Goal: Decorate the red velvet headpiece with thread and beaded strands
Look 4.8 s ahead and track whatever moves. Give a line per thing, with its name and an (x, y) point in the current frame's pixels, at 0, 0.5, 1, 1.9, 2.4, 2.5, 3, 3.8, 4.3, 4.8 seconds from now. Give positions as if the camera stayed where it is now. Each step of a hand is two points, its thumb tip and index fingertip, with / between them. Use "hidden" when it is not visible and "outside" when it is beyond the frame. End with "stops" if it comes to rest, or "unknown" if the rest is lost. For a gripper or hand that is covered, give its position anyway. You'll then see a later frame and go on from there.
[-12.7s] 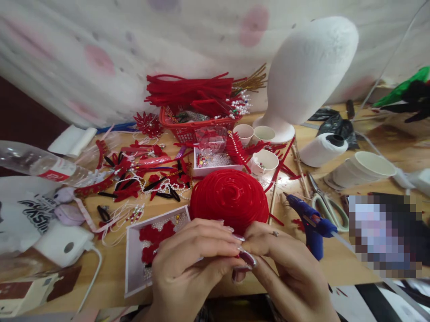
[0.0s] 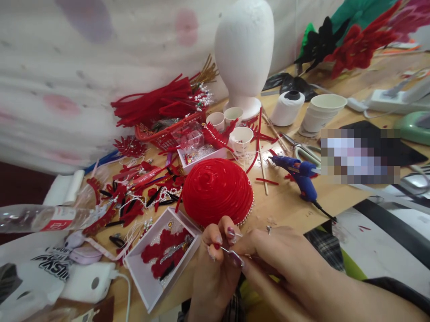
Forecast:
thin white thread: (225, 250) (237, 247) (254, 238) (233, 207) (235, 216) (236, 216) (234, 217) (264, 203) (288, 228) (257, 221)
small red bead: (217, 246) (232, 246) (250, 242) (208, 222) (209, 232) (209, 232) hidden hidden hidden (210, 222)
left hand: (213, 249)/(218, 247) (239, 255)/(232, 250) (262, 242)/(253, 239) (207, 219)/(209, 221) (212, 227)/(211, 232) (213, 225)/(212, 231) (212, 226)/(212, 233) (259, 212)/(252, 221) (287, 188)/(282, 200) (208, 217)/(209, 223)
right hand: (240, 254)/(240, 272) (250, 251)/(244, 267) (257, 242)/(257, 247) (279, 197)/(274, 198) (277, 198)/(266, 183) (275, 198)/(268, 186) (280, 199)/(264, 187) (308, 249)/(307, 248) (312, 269)/(323, 272) (294, 209)/(278, 198)

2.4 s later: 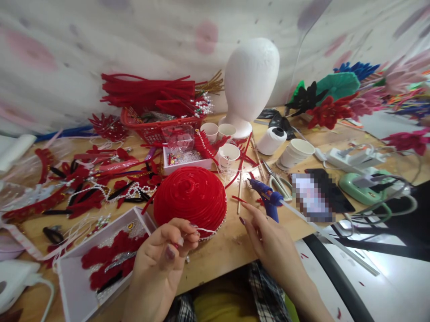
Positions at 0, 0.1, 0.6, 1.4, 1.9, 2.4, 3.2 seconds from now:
thin white thread: (206, 231) (207, 231) (205, 232) (236, 224) (252, 253) (226, 241) (179, 280)
small red bead: (177, 246) (176, 246) hidden hidden hidden (183, 239) hidden
left hand: (183, 242)/(178, 246) (184, 241)/(179, 245) (182, 241)/(178, 247) (231, 234)/(221, 240) (260, 216)/(253, 225) (183, 234)/(180, 238) (110, 275)/(127, 256)
right hand: (246, 219)/(241, 203) (245, 219)/(241, 206) (249, 221)/(239, 207) (265, 277)/(263, 275) (264, 297)/(272, 300) (259, 233)/(247, 219) (195, 276)/(190, 268)

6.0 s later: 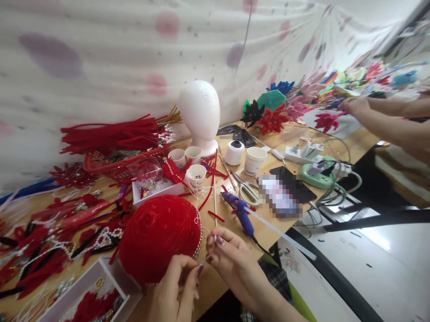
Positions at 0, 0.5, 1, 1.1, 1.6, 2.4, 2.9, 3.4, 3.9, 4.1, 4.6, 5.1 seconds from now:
thin white thread: (204, 260) (211, 253) (189, 264) (185, 268) (180, 275) (167, 278) (155, 286) (147, 297) (153, 299) (153, 304) (154, 312) (156, 309)
small red bead: hidden hidden hidden hidden hidden (157, 277) (138, 286) (140, 291) (146, 294) (146, 303) (148, 310) (149, 309)
right hand: (217, 240)/(213, 234) (226, 227)/(224, 224) (208, 243)/(205, 218) (201, 255)/(196, 225) (190, 278)/(175, 254) (174, 279)/(167, 286) (170, 289)/(162, 303) (158, 305)/outside (159, 307)/outside (160, 309)/outside (163, 318)/outside (162, 314)/outside

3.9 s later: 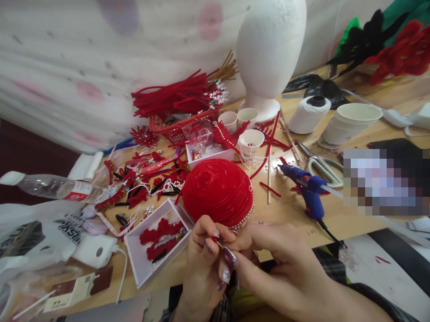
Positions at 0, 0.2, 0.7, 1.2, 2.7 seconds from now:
thin white thread: (221, 245) (222, 249) (223, 256) (225, 254) (229, 218)
small red bead: (214, 239) (216, 246) (218, 252) (219, 252) hidden
left hand: (212, 240)/(214, 238) (213, 250)/(215, 247) (216, 255)/(214, 250) (216, 254)/(217, 249) (176, 231)/(167, 240)
right hand: (228, 254)/(235, 273) (230, 256)/(234, 275) (233, 264)/(237, 282) (231, 260)/(237, 278) (270, 232)/(261, 234)

